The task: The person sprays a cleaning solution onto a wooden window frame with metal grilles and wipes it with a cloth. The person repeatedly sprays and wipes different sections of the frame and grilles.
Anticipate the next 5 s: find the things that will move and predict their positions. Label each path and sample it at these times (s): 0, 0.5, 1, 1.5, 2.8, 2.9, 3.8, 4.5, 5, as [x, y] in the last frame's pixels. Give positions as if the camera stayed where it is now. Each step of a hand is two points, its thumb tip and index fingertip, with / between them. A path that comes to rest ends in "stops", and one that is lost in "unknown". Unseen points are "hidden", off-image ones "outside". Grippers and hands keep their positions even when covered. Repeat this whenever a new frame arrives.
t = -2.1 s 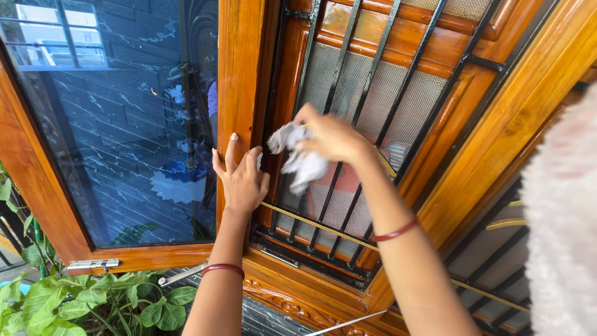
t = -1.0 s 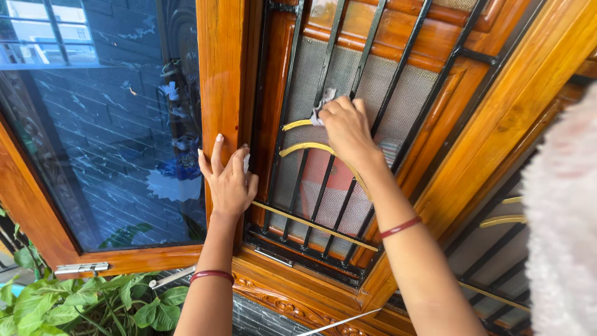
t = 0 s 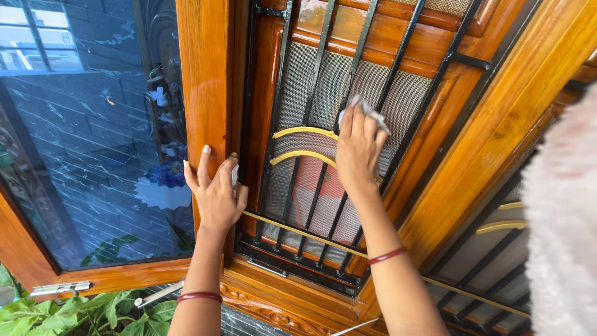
white cleaning cloth: [366, 116] [376, 116] [408, 100] [377, 163] [397, 177] [398, 181] [468, 109] [416, 203] [482, 119]
small spray bottle: [234, 175] [231, 178] [232, 179] [232, 185] [297, 196] [296, 197] [351, 161] [364, 156] [364, 156]
left hand: [237, 183]/[233, 160] [235, 187]/[231, 162] [236, 185]/[232, 162] [237, 193]/[232, 166] [301, 207]/[296, 171] [300, 208]/[296, 172] [350, 173]/[351, 144] [365, 169]/[363, 141] [364, 167]/[366, 142]
right hand: [347, 129]/[352, 102] [397, 129]/[384, 107] [395, 117]/[394, 97] [380, 175]/[371, 163] [372, 196]/[382, 171] [374, 197]/[383, 176] [433, 146]/[446, 113] [404, 221]/[413, 199] [456, 146]/[460, 128]

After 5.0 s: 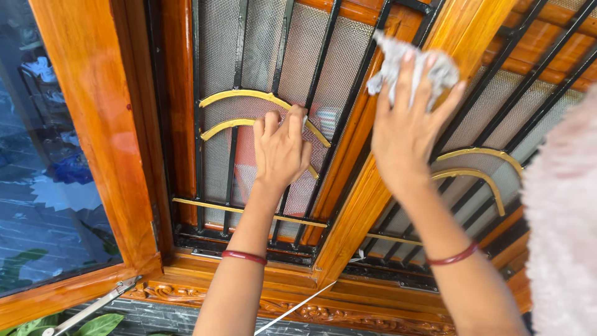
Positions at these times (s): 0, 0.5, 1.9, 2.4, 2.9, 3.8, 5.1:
white cleaning cloth: [413, 73] [360, 178] [361, 195] [348, 216] [370, 160] [297, 206] [370, 195]
small spray bottle: [303, 124] [303, 124] [303, 147] [301, 141] [295, 143] [271, 194] [236, 234]
left hand: [304, 136]/[303, 108] [305, 137]/[303, 107] [305, 160]/[299, 126] [306, 152]/[297, 118] [300, 155]/[292, 120] [284, 174]/[253, 146] [233, 212]/[204, 180]
right hand: [391, 104]/[393, 84] [346, 208]/[351, 182] [350, 224]/[348, 208] [345, 241]/[336, 217] [354, 191]/[358, 171] [289, 214]/[294, 177] [359, 205]/[371, 197]

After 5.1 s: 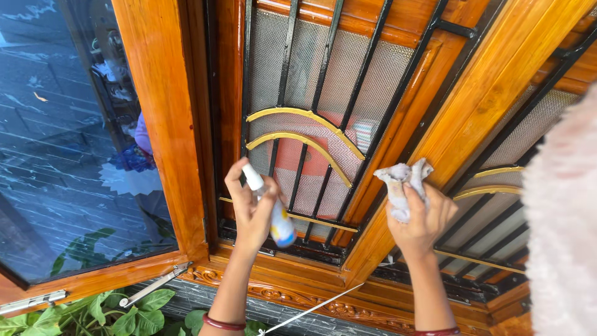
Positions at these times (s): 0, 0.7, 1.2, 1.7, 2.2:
white cleaning cloth: [404, 185] [386, 187] [384, 186] [386, 188] [395, 191]
small spray bottle: [274, 213] [256, 200] [274, 196] [301, 204] [308, 220]
left hand: [273, 193]/[247, 162] [262, 183]/[242, 169] [283, 187]/[264, 170] [310, 198]/[301, 182] [315, 214]/[309, 200]
right hand: [392, 194]/[404, 187] [391, 198]/[386, 192] [392, 201]/[384, 192] [393, 200]/[385, 194] [394, 198]/[399, 197]

